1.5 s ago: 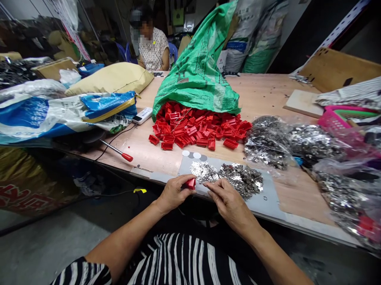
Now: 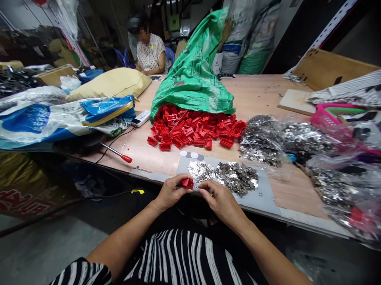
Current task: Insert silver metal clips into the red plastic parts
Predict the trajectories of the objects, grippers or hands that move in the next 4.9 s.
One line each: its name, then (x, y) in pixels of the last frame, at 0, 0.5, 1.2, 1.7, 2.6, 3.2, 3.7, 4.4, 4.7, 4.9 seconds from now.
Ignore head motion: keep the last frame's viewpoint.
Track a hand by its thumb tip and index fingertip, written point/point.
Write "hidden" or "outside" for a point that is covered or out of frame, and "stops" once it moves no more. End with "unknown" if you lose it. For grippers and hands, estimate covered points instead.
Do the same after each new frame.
red plastic housing: (188, 184) (189, 185) (183, 190) (190, 197) (196, 207) hidden hidden hidden hidden hidden
red plastic housing: (165, 146) (165, 146) (165, 146) (165, 146) (165, 146) (165, 146) (165, 146) (165, 150) (171, 157) (184, 169)
small yellow-handled screwdriver: (204, 190) (196, 190) (205, 191) (202, 198) hidden hidden hidden hidden hidden hidden
left hand: (193, 191)/(192, 180) (192, 191)/(195, 179) (185, 186)/(183, 184) (188, 188)/(188, 192) (193, 201)/(191, 205) (183, 200)/(184, 193) (173, 165)/(173, 160) (167, 154)/(167, 148) (172, 163)/(171, 154) (183, 175)/(183, 164)
right hand: (202, 189)/(198, 190) (198, 190)/(195, 191) (207, 195)/(200, 188) (199, 199)/(192, 192) (198, 212)/(198, 207) (226, 184)/(224, 181) (220, 178)/(221, 179) (225, 178)/(224, 179) (223, 178)/(223, 177) (215, 179)/(215, 179)

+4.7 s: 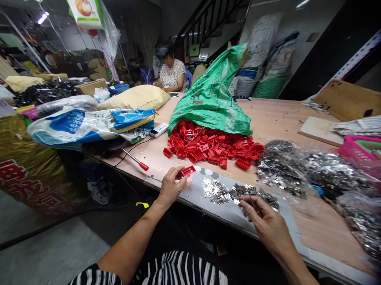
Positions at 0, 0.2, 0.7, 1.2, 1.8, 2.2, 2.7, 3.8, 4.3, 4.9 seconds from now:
red plastic housing: (188, 171) (201, 185) (210, 213) (209, 221) (210, 227) (211, 230) (212, 231) (215, 226) (215, 237) (199, 218)
small yellow-handled screwdriver: hidden hidden hidden (227, 219) (229, 223) (229, 226) (235, 227) (236, 231) (234, 240) (226, 224)
silver metal clip: (239, 203) (231, 202) (212, 212) (217, 215) (217, 218) (217, 221) (218, 224) hidden hidden hidden
left hand: (187, 177)/(187, 167) (199, 191)/(199, 180) (205, 201)/(213, 198) (205, 205)/(214, 211) (209, 212)/(208, 217) (210, 214)/(209, 218) (210, 216)/(210, 221) (220, 234)/(223, 221) (222, 245)/(227, 234) (200, 224)/(201, 213)
right hand: (241, 201)/(239, 201) (234, 201)/(232, 200) (218, 210)/(215, 212) (223, 217)/(217, 216) (221, 222)/(215, 221) (220, 224)/(214, 225) (221, 223)/(223, 228) (221, 225)/(229, 229) (223, 235)/(223, 233) (211, 219)/(210, 213)

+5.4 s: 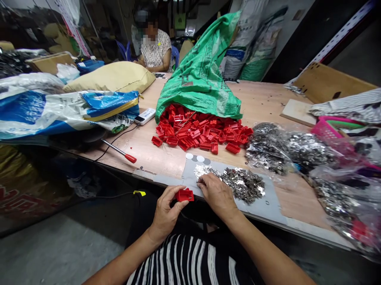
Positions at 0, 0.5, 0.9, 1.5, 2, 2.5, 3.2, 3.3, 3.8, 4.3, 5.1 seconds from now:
red plastic housing: (185, 195) (187, 193) (194, 199) (193, 192) (193, 187) (194, 187) (191, 189) (190, 188) (201, 197) (201, 212) hidden
small yellow-handled screwdriver: (215, 199) (210, 192) (213, 197) (209, 197) (204, 196) (204, 196) (206, 197) (207, 199) (214, 201) hidden hidden
silver metal clip: (198, 181) (197, 195) (200, 199) hidden hidden hidden hidden hidden hidden hidden hidden
left hand: (186, 200)/(186, 187) (190, 199)/(189, 185) (197, 205)/(201, 192) (197, 198)/(194, 183) (198, 193)/(202, 181) (198, 193)/(202, 182) (199, 195)/(198, 185) (199, 194)/(197, 185) (198, 190)/(199, 193) (200, 202)/(200, 207) (192, 206)/(192, 203)
right hand: (201, 183)/(200, 184) (198, 193)/(202, 190) (199, 199)/(206, 195) (210, 197)/(204, 196) (206, 196)/(200, 194) (207, 196)/(201, 196) (206, 198)/(200, 195) (209, 199)/(203, 198) (210, 204)/(200, 189) (222, 200)/(213, 197) (234, 191)/(232, 190)

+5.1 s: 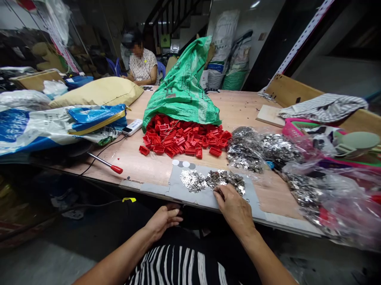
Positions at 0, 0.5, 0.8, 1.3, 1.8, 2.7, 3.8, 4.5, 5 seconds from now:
red plastic housing: (170, 152) (170, 152) (170, 151) (170, 164) (179, 185) (187, 199) (186, 204) (188, 207) (191, 217)
small yellow-handled screwdriver: hidden hidden hidden hidden hidden hidden hidden (209, 204) (207, 214)
silver metal clip: hidden (210, 191) (216, 193) (212, 193) (202, 193) (201, 194) (195, 203) (197, 205) hidden
left hand: (180, 211)/(180, 208) (181, 171)/(181, 161) (175, 160)/(174, 152) (172, 166)/(168, 163) (176, 180)/(183, 182) (185, 193)/(187, 189) (195, 212)/(191, 195) (194, 215)/(192, 199) (198, 224)/(197, 207)
right hand: (217, 191)/(215, 191) (215, 193)/(211, 191) (220, 197)/(216, 193) (216, 195)/(213, 193) (205, 195)/(204, 195) (202, 196)/(199, 196) (199, 205)/(194, 206) (199, 203)/(201, 205) (198, 213)/(198, 211)

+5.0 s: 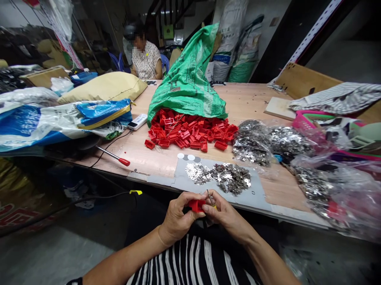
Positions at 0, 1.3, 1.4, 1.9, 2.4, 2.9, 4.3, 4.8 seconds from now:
red plastic housing: (197, 206) (182, 191) (181, 191) (181, 193) (182, 192) (183, 189) (192, 192) (187, 185)
small yellow-handled screwdriver: (213, 204) hidden hidden hidden hidden (207, 187) (211, 191) (200, 192)
left hand: (204, 213)/(203, 198) (187, 196)/(182, 186) (187, 196)/(182, 186) (186, 197)/(182, 187) (186, 196)/(182, 186) (185, 191)/(181, 178) (195, 197)/(193, 179) (192, 192)/(194, 180)
right hand: (204, 203)/(204, 201) (201, 181)/(198, 181) (201, 181)/(198, 181) (201, 182)/(198, 182) (201, 182)/(200, 184) (201, 188)/(198, 188) (209, 196)/(202, 188) (203, 192)/(197, 191)

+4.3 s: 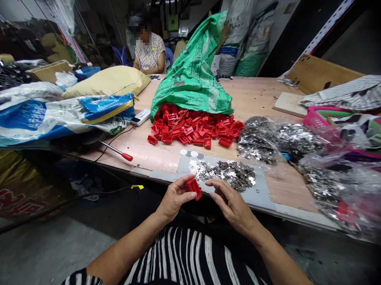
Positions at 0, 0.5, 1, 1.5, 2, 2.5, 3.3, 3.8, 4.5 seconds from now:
red plastic housing: (194, 188) (190, 181) (191, 182) (191, 183) (195, 189) (195, 194) hidden hidden hidden
small yellow-handled screwdriver: (214, 188) (203, 189) (200, 190) (202, 188) (204, 192) (207, 194) hidden hidden hidden
left hand: (197, 194)/(196, 176) (194, 188)/(197, 177) (195, 188)/(199, 177) (196, 189)/(197, 179) (190, 184)/(187, 188) (193, 188)/(191, 193) (183, 200)/(184, 192) stops
right hand: (212, 193)/(205, 186) (206, 190)/(200, 188) (203, 190)/(198, 189) (203, 190)/(197, 186) (203, 195)/(195, 181) (205, 195)/(197, 190) (231, 187)/(232, 183) (228, 183)/(226, 181) (223, 183)/(217, 179)

